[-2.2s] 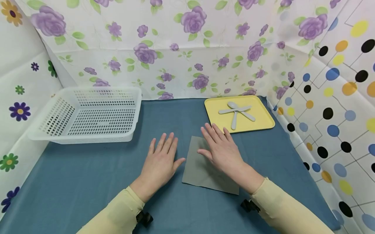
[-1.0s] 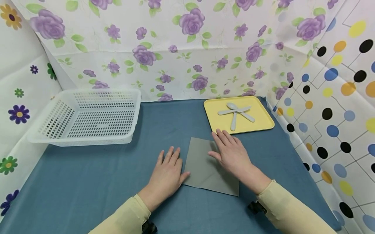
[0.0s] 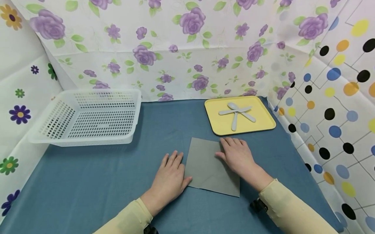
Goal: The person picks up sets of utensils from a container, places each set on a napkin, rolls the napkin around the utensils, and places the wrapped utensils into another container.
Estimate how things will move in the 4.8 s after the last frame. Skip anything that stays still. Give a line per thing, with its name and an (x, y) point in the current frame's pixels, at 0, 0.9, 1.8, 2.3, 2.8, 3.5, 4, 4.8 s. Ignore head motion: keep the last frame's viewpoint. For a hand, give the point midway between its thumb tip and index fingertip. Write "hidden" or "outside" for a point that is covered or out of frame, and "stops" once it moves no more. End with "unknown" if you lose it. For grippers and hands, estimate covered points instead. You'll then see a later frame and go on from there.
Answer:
gray napkin: (212, 166) (212, 166) (211, 167) (211, 168) (202, 166) (190, 161) (185, 159) (184, 157)
left hand: (185, 173) (184, 175) (183, 175) (181, 174) (168, 164) (154, 153) (150, 151) (154, 149)
right hand: (216, 146) (221, 148) (227, 149) (228, 151) (224, 152) (214, 151) (209, 150) (206, 146)

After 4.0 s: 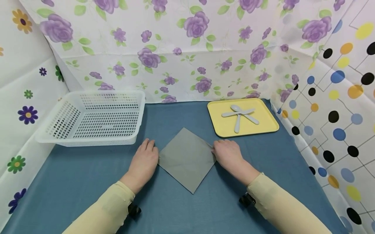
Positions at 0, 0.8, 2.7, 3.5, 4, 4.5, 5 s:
right hand: (212, 151) (208, 147) (198, 158) (205, 144) (213, 135) (219, 127) (221, 122)

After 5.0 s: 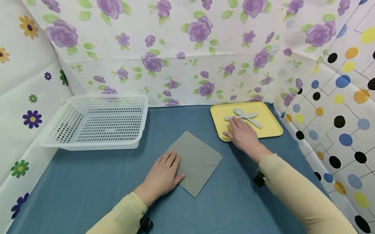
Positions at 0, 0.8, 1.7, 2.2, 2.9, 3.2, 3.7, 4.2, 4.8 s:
light gray plastic knife: (241, 117) (241, 117) (241, 117) (238, 117) (227, 119) (227, 120) stops

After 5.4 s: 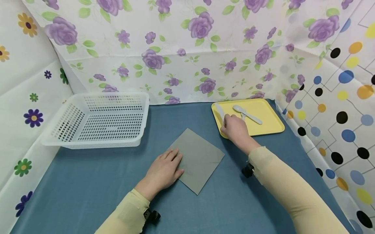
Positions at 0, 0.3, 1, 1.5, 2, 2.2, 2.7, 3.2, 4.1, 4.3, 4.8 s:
light gray plastic knife: (224, 118) (222, 120) (212, 129) (206, 137) (199, 142) (197, 143) (195, 145) (194, 146) (190, 147) stops
right hand: (222, 126) (221, 129) (213, 138) (207, 144) (200, 149) (198, 150) (196, 151) (193, 148) (187, 152) stops

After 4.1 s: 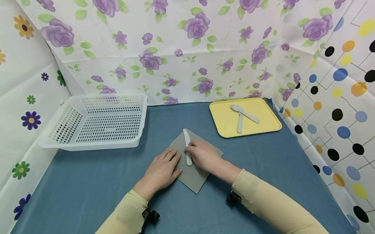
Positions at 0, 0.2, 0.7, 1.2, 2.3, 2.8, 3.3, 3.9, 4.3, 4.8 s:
right hand: (186, 152) (185, 153) (184, 153) (184, 152) (193, 142) (200, 136) (208, 132) (218, 126) (225, 122) (232, 119)

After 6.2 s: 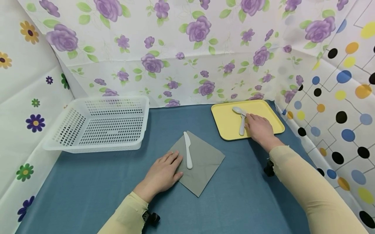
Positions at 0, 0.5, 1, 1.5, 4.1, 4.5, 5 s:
light gray plastic spoon: (247, 116) (247, 116) (247, 117) (248, 119) (239, 120) (233, 122) (228, 125)
right hand: (243, 120) (243, 120) (244, 122) (245, 123) (236, 120) (231, 122) (226, 124)

